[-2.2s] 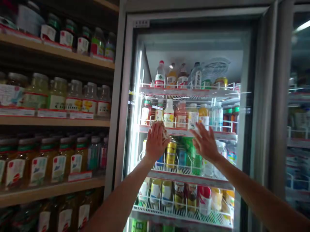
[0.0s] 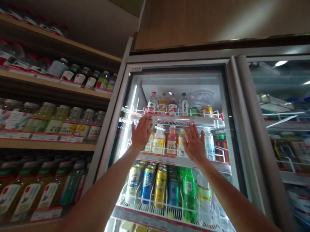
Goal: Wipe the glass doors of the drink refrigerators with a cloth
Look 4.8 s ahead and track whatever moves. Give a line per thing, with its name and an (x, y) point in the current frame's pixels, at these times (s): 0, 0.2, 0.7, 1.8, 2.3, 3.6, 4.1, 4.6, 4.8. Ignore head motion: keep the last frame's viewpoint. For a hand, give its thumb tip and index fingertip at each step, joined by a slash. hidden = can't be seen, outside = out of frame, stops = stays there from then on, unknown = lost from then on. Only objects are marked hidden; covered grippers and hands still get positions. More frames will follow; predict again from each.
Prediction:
small beige cleaning cloth: (146, 122) (137, 122) (138, 123) (168, 134) (176, 143) (148, 137) (145, 143) (123, 149) (138, 158)
left hand: (151, 129)/(151, 119) (143, 126)/(140, 117) (146, 127)/(142, 119) (168, 141)/(168, 130) (174, 151)/(176, 140) (152, 147)/(152, 136) (148, 153)/(150, 142) (128, 158)/(128, 148) (140, 171)/(141, 159)
right hand: (183, 137)/(182, 126) (183, 137)/(183, 126) (187, 141)/(186, 131) (200, 143)/(198, 132) (199, 143)/(199, 132) (188, 151)/(185, 139) (188, 151)/(186, 138) (189, 151)/(189, 139) (187, 154)/(189, 140)

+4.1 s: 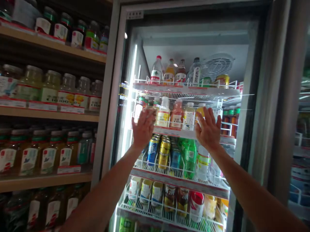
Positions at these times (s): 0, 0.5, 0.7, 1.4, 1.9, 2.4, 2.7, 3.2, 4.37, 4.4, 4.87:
small beige cleaning cloth: (149, 115) (127, 120) (143, 129) (142, 139) (129, 143) (143, 147) (135, 144) (156, 157) (212, 189) (212, 199) (226, 225)
left hand: (153, 124)/(155, 114) (133, 129)/(132, 120) (145, 140)/(146, 130) (143, 150)/(145, 140) (137, 152)/(136, 141) (147, 157)/(147, 147) (145, 154)/(142, 143) (161, 170)/(162, 159) (154, 217)/(156, 198) (156, 215)/(158, 197) (158, 208)/(159, 198)
right hand: (196, 123)/(195, 110) (197, 124)/(199, 112) (196, 126)/(199, 112) (192, 143)/(194, 130) (192, 143)/(193, 129) (192, 142)/(192, 129) (193, 144)/(191, 132) (208, 161)/(203, 149) (205, 208)/(198, 196) (208, 215)/(201, 202) (222, 231)/(223, 218)

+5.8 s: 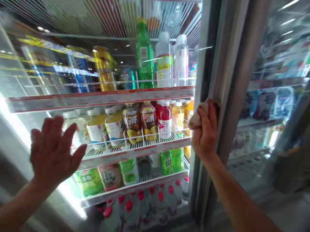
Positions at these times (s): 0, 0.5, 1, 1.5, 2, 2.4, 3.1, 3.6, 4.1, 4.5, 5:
small beige cleaning cloth: (201, 113) (204, 116) (192, 122) (90, 129) (32, 148) (53, 132) (81, 136) (89, 136) (133, 132) (141, 134) (186, 133)
left hand: (89, 146)/(75, 126) (73, 161)/(63, 148) (73, 163)/(59, 151) (49, 171)/(6, 168) (4, 166)/outside (17, 165)/outside (31, 163)/outside (31, 163)/outside (37, 162)/outside (45, 161)/(27, 143) (50, 166)/(19, 155)
right hand: (197, 131)/(198, 115) (200, 127)/(204, 111) (182, 132)/(182, 117) (92, 139)/(81, 120) (43, 161)/(27, 144) (60, 147)/(48, 129) (84, 153)/(67, 139) (89, 152)/(75, 138) (129, 141)/(121, 125) (137, 143)/(132, 127) (174, 136)/(178, 121)

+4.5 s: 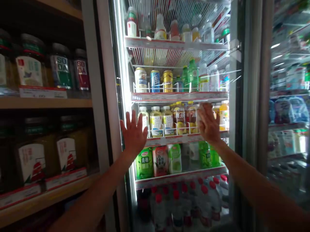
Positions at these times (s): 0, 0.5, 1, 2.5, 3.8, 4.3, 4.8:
small beige cleaning cloth: (204, 113) (232, 114) (198, 114) (206, 131) (181, 140) (192, 137) (195, 149)
left hand: (146, 127)/(142, 114) (150, 130)/(148, 116) (149, 140)/(150, 127) (143, 149)/(138, 137) (145, 152)/(141, 141) (145, 157)/(143, 147) (148, 172)/(148, 159)
right hand: (199, 120)/(198, 109) (223, 118)/(224, 108) (187, 124)/(187, 112) (200, 140)/(200, 128) (177, 149)/(174, 137) (184, 147)/(182, 135) (182, 159)/(182, 146)

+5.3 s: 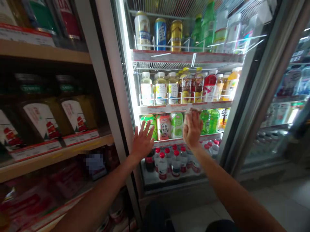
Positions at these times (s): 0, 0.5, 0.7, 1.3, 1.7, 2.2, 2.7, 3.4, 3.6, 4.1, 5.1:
small beige cleaning cloth: (192, 117) (174, 123) (195, 120) (232, 118) (200, 120) (178, 132) (184, 135) (197, 139) (181, 144) (234, 133) (217, 108)
left hand: (152, 137)/(154, 127) (156, 137)/(157, 126) (155, 137)/(159, 127) (164, 142)/(167, 131) (165, 146)/(168, 135) (150, 149)/(152, 139) (148, 152)/(149, 141) (158, 162)/(161, 151) (164, 160)/(167, 149) (155, 147)/(157, 137) (142, 131)/(139, 118)
right hand: (182, 128)/(181, 117) (174, 133)/(171, 124) (191, 130)/(188, 122) (221, 124)/(222, 115) (200, 133)/(198, 123) (177, 141)/(173, 131) (180, 144)/(177, 134) (189, 148)/(190, 137) (184, 152)/(179, 143) (228, 134)/(233, 124) (208, 113)/(211, 101)

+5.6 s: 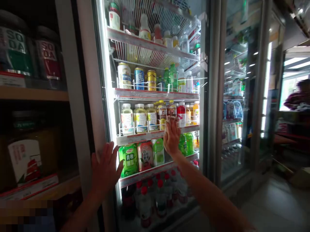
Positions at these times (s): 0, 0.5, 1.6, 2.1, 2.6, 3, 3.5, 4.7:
small beige cleaning cloth: (171, 124) (161, 121) (192, 115) (159, 113) (155, 111) (174, 108) (179, 116) (173, 136)
left hand: (120, 160)/(118, 145) (128, 145)/(123, 131) (147, 133)/(144, 119) (146, 133)/(143, 119) (131, 122)/(124, 106) (132, 122)/(125, 107) (134, 125)/(127, 109) (138, 145)/(134, 132)
right hand: (162, 136)/(160, 125) (157, 132)/(153, 121) (189, 122)/(186, 114) (163, 120)/(157, 113) (155, 122)/(149, 113) (168, 114)/(167, 104) (173, 124)/(172, 113) (173, 143)/(168, 134)

